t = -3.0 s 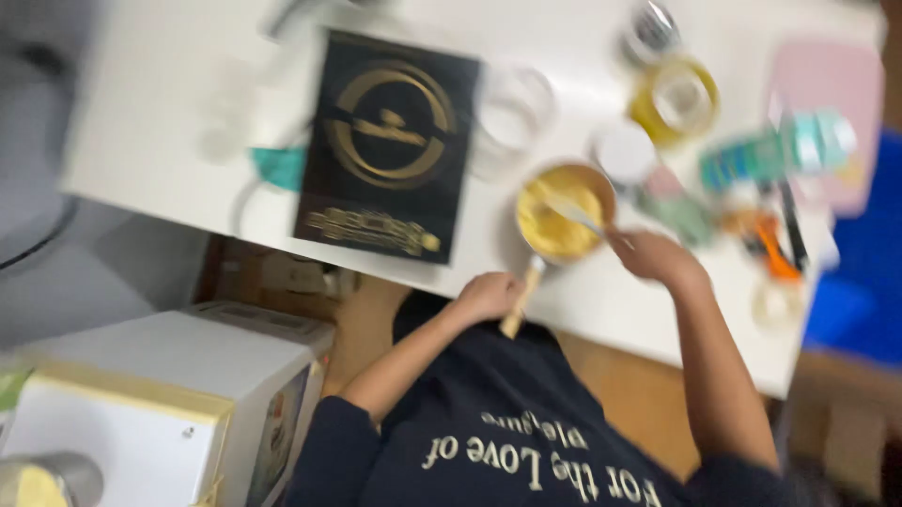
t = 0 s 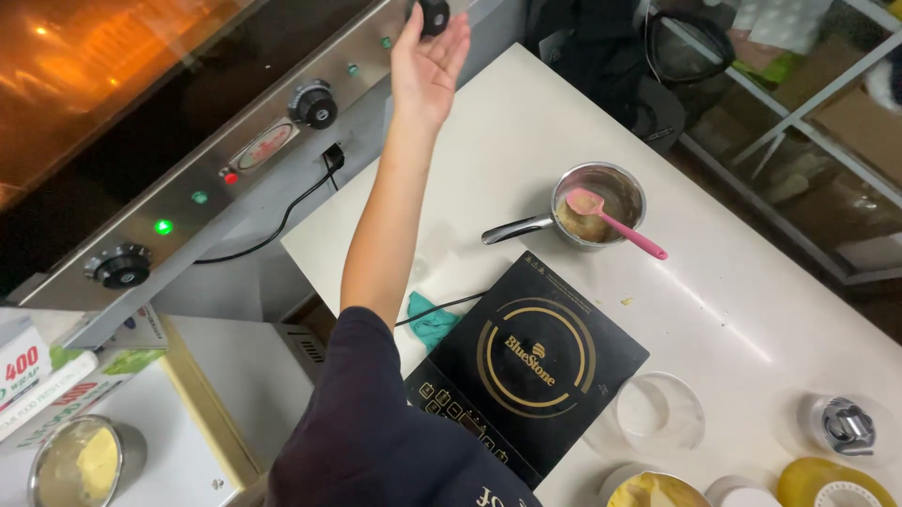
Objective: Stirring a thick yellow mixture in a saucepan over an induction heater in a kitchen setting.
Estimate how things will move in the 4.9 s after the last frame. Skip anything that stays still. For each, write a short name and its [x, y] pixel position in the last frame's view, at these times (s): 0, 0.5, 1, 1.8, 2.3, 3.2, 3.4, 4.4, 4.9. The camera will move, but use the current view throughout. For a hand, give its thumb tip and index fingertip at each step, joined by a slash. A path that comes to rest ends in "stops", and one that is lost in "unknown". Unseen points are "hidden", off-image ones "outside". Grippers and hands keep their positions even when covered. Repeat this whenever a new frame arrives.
saucepan with wooden handle: [654, 494] [654, 494] outside outside outside outside outside stops
black oven control knob: [430, 14] [424, 20] [510, 194] hidden hidden hidden hidden hidden hidden
left hand: [412, 8]/[445, 18] [410, 16]/[438, 19] [513, 218]/[527, 232] outside outside/[546, 496] outside/[552, 506] stops

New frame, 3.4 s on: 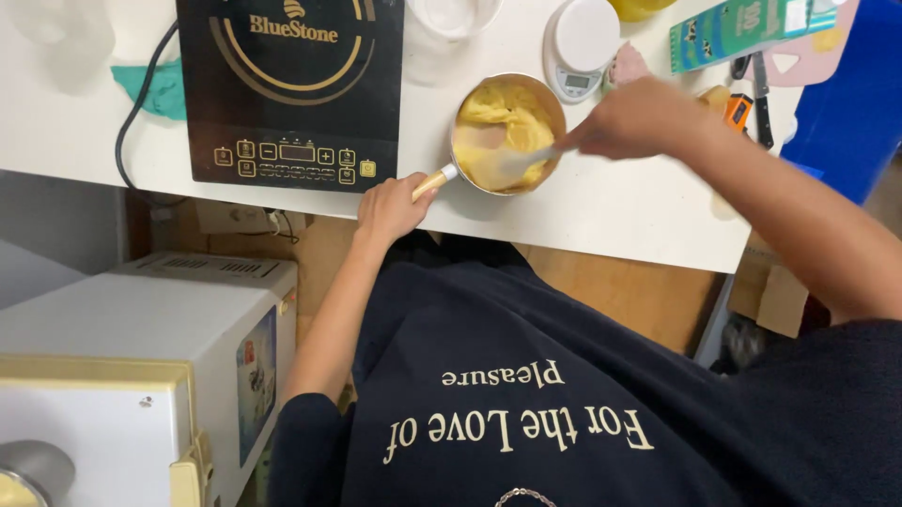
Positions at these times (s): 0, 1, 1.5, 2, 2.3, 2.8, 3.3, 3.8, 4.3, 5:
saucepan with wooden handle: [509, 134] [509, 137] [510, 135] [507, 136] [509, 134] [509, 130] [509, 132] [514, 124] [509, 120] [495, 116]
white silicone spatula: [547, 154] [523, 131] [533, 143] [529, 141] [531, 136] [526, 148] [535, 139] [525, 123] [512, 145] [518, 164]
left hand: [434, 191]/[428, 184] [438, 192]/[432, 186] [438, 190]/[432, 186] [439, 191]/[433, 184] [440, 188]/[434, 184] [440, 186]/[436, 184] [440, 187]/[435, 179] [472, 208]/[461, 208] [471, 210]/[468, 218] [466, 207]/[466, 218]
right hand: [588, 145]/[558, 143] [559, 130]/[535, 132] [573, 131]/[548, 140] [569, 130]/[542, 141] [579, 123]/[545, 131] [573, 121]/[544, 132] [570, 126]/[564, 134] [573, 150]/[538, 130] [542, 171]/[519, 153] [551, 188]/[537, 178]

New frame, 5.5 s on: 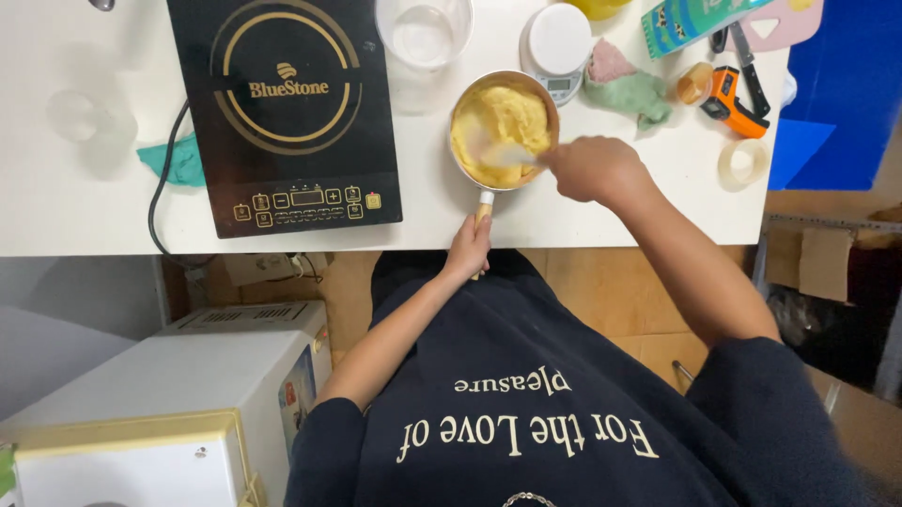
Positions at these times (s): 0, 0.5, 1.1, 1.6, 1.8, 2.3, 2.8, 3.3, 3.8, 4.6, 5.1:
white silicone spatula: [533, 156] [519, 138] [503, 146] [497, 160] [525, 161] [515, 139] [572, 133] [508, 139] [535, 86] [549, 147] [515, 163]
right hand: [566, 175]/[541, 165] [549, 162]/[527, 144] [531, 169]/[514, 153] [527, 174]/[510, 160] [559, 181]/[532, 170] [544, 167]/[526, 158] [601, 158]/[607, 160] [538, 126]/[516, 130] [564, 82]/[570, 84] [565, 158]/[568, 168] [545, 186]/[524, 170]

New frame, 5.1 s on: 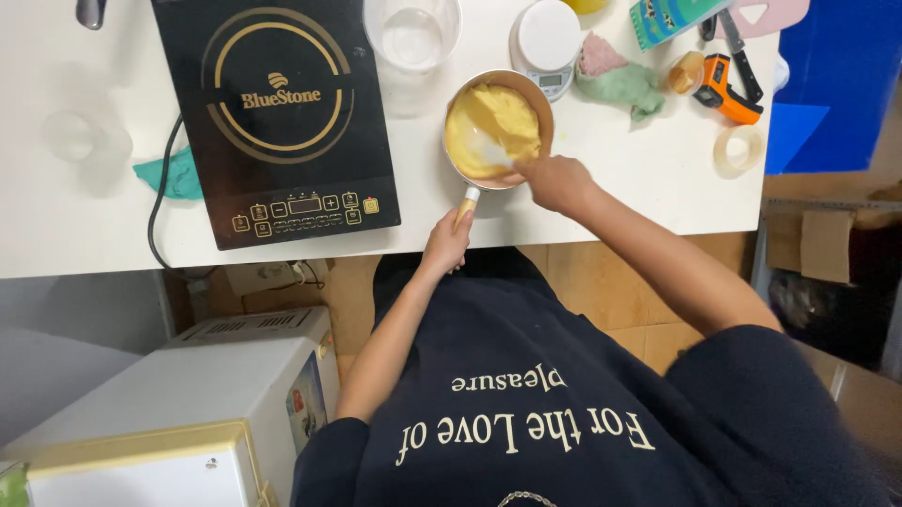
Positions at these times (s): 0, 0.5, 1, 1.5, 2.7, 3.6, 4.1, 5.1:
white silicone spatula: [509, 162] [515, 174] [510, 169] [514, 170] [502, 146] [502, 143] [498, 154] [516, 153]
left hand: [471, 212]/[469, 225] [471, 213]/[470, 224] [483, 215]/[482, 229] [528, 224]/[532, 233] [541, 222]/[544, 230] stops
right hand: [540, 184]/[519, 169] [550, 189]/[530, 183] [540, 182]/[522, 168] [548, 187]/[527, 171] [518, 179]/[512, 157] [526, 172]/[510, 156] [517, 178]/[515, 174] [548, 172]/[525, 164]

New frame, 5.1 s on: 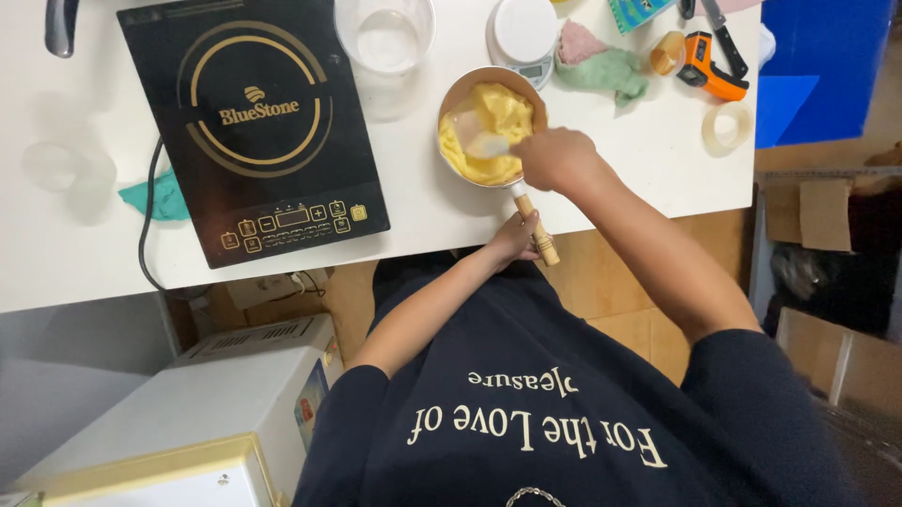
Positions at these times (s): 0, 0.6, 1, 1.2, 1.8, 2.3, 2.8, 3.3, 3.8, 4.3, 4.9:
white silicone spatula: [503, 146] [482, 130] [482, 139] [492, 138] [488, 147] [483, 136] [482, 157] [496, 169] [536, 126] [521, 164] [528, 139]
left hand: [536, 211]/[540, 219] [536, 211]/[541, 220] [538, 211]/[541, 219] [536, 210]/[540, 221] [535, 211]/[538, 218] [535, 210]/[541, 215] [570, 234]/[565, 217] [550, 213]/[554, 217] [438, 216]/[438, 234] [436, 210]/[433, 229] [435, 209]/[429, 217]
right hand: [537, 163]/[514, 157] [503, 153]/[503, 155] [503, 165]/[503, 169] [519, 155]/[504, 152] [515, 170]/[508, 167] [505, 154]/[499, 151] [509, 179]/[494, 163] [531, 177]/[508, 160] [568, 122]/[570, 128] [525, 171]/[507, 163] [556, 168]/[537, 141]

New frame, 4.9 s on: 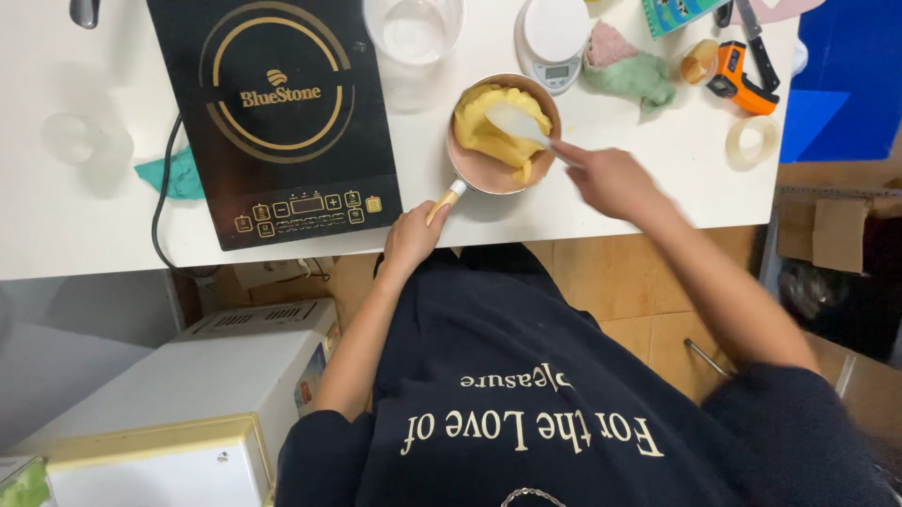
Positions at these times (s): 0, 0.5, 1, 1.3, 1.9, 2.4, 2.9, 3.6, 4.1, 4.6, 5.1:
saucepan with wooden handle: [503, 134] [503, 130] [504, 130] [503, 130] [515, 135] [515, 132] [517, 132] [518, 140] stops
white silicone spatula: [547, 142] [546, 175] [522, 159] [529, 115] [564, 146] [559, 168] [567, 137] [535, 179] [522, 187] [531, 182] [544, 180]
left hand: [446, 206]/[440, 213] [446, 204]/[439, 213] [454, 207]/[449, 221] [456, 207]/[450, 225] [480, 224]/[481, 245] [492, 225]/[497, 245] [492, 224]/[497, 243] [532, 228]/[544, 242] [529, 235]/[536, 244] [520, 228]/[528, 251] [518, 231]/[526, 249]
right hand: [573, 174]/[555, 145] [561, 190]/[541, 180] [508, 176]/[516, 181] [533, 122]/[534, 138] [574, 153]/[584, 174] [564, 169]/[573, 186] [573, 138]/[582, 156] [539, 178]/[540, 192] [535, 173]/[532, 186] [549, 176]/[546, 193] [563, 173]/[564, 195]

